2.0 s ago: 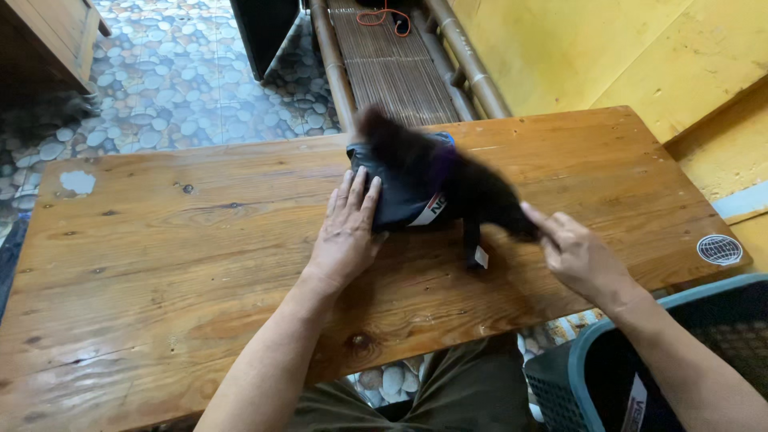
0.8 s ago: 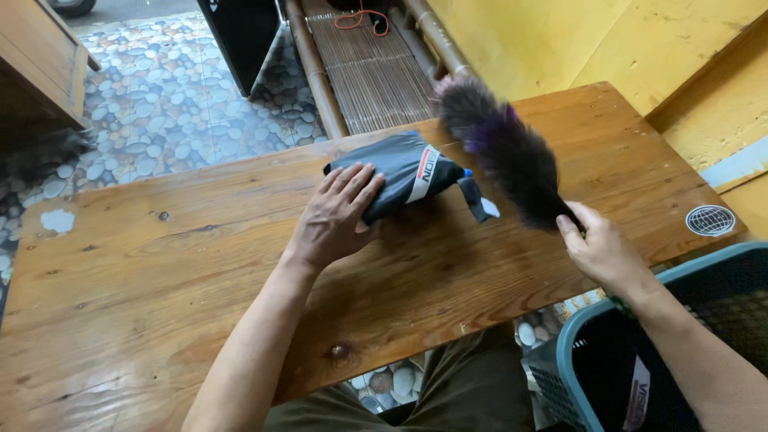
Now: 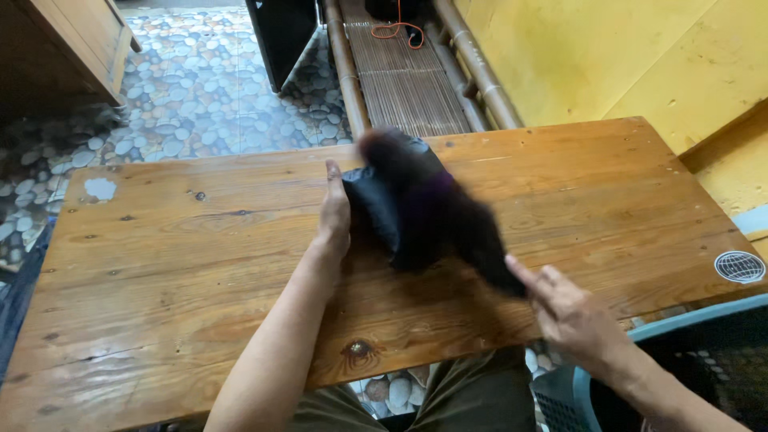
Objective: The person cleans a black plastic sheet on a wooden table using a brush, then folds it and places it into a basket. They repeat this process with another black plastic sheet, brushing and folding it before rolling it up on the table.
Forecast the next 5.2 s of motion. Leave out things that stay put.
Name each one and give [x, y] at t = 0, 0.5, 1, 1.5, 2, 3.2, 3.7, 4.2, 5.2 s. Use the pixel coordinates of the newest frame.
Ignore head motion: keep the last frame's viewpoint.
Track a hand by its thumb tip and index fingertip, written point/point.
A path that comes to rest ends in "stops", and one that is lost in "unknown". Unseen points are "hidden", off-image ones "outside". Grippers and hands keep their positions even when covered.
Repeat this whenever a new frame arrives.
feather duster with green handle: [466, 228] [544, 190] [631, 161] [634, 167] stops
black pouch with Vision label: [390, 206] [409, 203] [400, 203] [400, 198] [389, 195] [398, 200] [383, 194] [381, 191] [392, 193]
left hand: [331, 168]/[363, 179] [377, 181]/[367, 179] [364, 177]/[360, 171] [360, 162]/[353, 167] [366, 168]/[344, 169] [384, 175]/[361, 180] [313, 149]/[330, 151] [310, 146]/[328, 140] [353, 169]/[350, 163]
right hand: [537, 309]/[510, 267] [575, 248]/[572, 227] [650, 218]/[647, 186] [495, 149]/[474, 146] [421, 150]/[415, 169] [446, 145]/[445, 160] [417, 168]/[425, 182] [421, 175]/[432, 182] [422, 197]/[438, 177]

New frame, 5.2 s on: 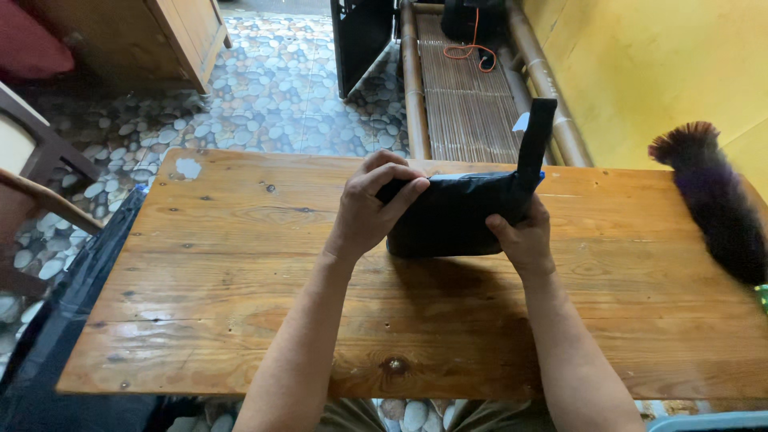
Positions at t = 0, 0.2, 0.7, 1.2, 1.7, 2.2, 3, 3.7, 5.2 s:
feather duster with green handle: [730, 230] [730, 230] [730, 230] [730, 230] [730, 230] [730, 230] [730, 230] [730, 230] [724, 207]
black pouch with Vision label: [456, 215] [463, 199] [485, 182] [491, 186] [497, 181] [424, 200] [436, 201] [434, 191] [426, 224]
left hand: [427, 188]/[424, 181] [419, 185]/[405, 149] [462, 219]/[438, 208] [456, 223]/[432, 219] [464, 218]/[443, 211] [360, 160]/[407, 183] [406, 165]/[399, 184] [388, 152]/[391, 176] [381, 172]/[387, 187]
right hand: [483, 223]/[502, 205] [504, 206]/[517, 196] [544, 179]/[534, 183] [550, 176]/[531, 183] [564, 180]/[540, 183] [465, 251]/[474, 198] [482, 203]/[478, 189] [474, 199]/[471, 197] [693, 241]/[742, 216]

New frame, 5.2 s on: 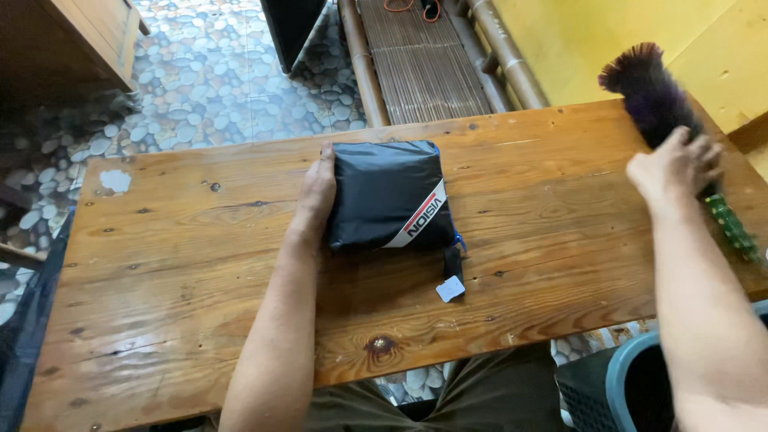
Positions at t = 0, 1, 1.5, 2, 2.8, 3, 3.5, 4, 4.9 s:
feather duster with green handle: [672, 130] [501, 205] [607, 158] [629, 160] stops
black pouch with Vision label: [386, 196] [386, 197] [392, 192] [476, 220] outside outside outside outside outside
left hand: [328, 150]/[340, 164] [299, 155]/[350, 172] [359, 157]/[344, 171] [443, 186]/[430, 185] outside/[735, 372] outside outside outside [741, 422]/[706, 405]
right hand: [647, 167]/[689, 136] [553, 279]/[533, 243] [643, 215]/[640, 189] [570, 218]/[552, 204] outside outside outside outside outside

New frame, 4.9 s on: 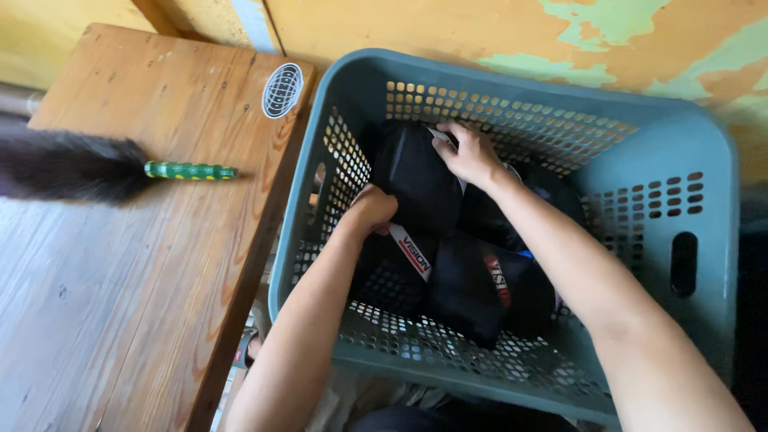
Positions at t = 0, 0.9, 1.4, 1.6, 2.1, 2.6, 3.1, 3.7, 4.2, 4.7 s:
black pouch with Vision label: [420, 178] [397, 172] hidden hidden hidden hidden hidden hidden hidden hidden
left hand: [396, 209]/[386, 215] [387, 285]/[369, 271] [293, 420]/[241, 416] outside outside outside outside outside outside outside
right hand: [425, 142]/[428, 126] [405, 196]/[397, 153] [175, 348]/[134, 339] outside outside outside outside outside outside outside

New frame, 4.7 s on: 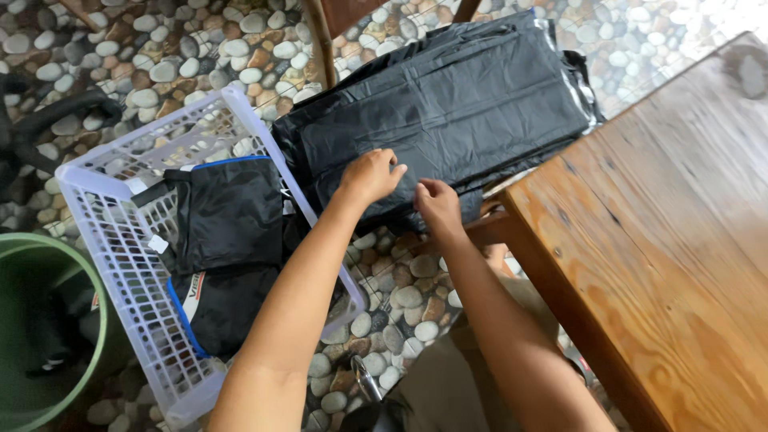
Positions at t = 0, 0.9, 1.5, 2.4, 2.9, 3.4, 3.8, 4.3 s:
long folded black plastic sheet: [438, 120] [438, 120] [434, 106] [418, 112] [300, 149] [515, 139] outside outside
left hand: [409, 172]/[400, 169] [385, 178]/[376, 181] [415, 200]/[397, 222] [372, 105]/[373, 120] [164, 138]/[125, 117] [169, 91]/[204, 99] [743, 243]/[726, 241] [749, 209]/[698, 189]
right hand: [412, 185]/[415, 181] [416, 188]/[425, 203] [422, 142]/[425, 151] [470, 155]/[462, 163] [419, 151]/[428, 151] outside outside outside

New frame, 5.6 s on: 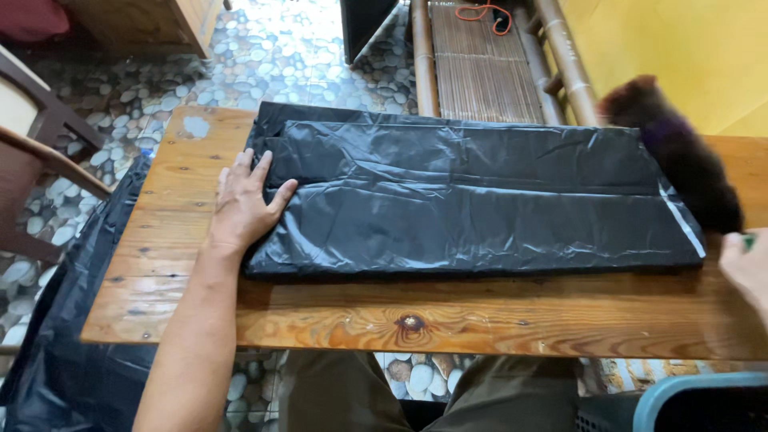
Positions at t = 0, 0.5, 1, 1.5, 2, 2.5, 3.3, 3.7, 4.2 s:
feather duster with green handle: [696, 180] [522, 208] [474, 199] [533, 206] [434, 230] [426, 221] [536, 234] [750, 197] [756, 188]
left hand: [294, 192]/[270, 161] [288, 187]/[272, 163] [289, 185]/[272, 164] [288, 188]/[273, 164] [282, 191]/[273, 164] [276, 183]/[273, 163] [279, 189]/[271, 166] [281, 188]/[269, 161] [342, 166]/[336, 124]
right hand: [721, 234]/[734, 233] [537, 290]/[542, 255] [483, 282]/[481, 241] [522, 293]/[528, 250] [475, 328]/[468, 278] [482, 312]/[474, 263] [607, 324]/[604, 282] [759, 262]/outside [645, 197]/[643, 160]

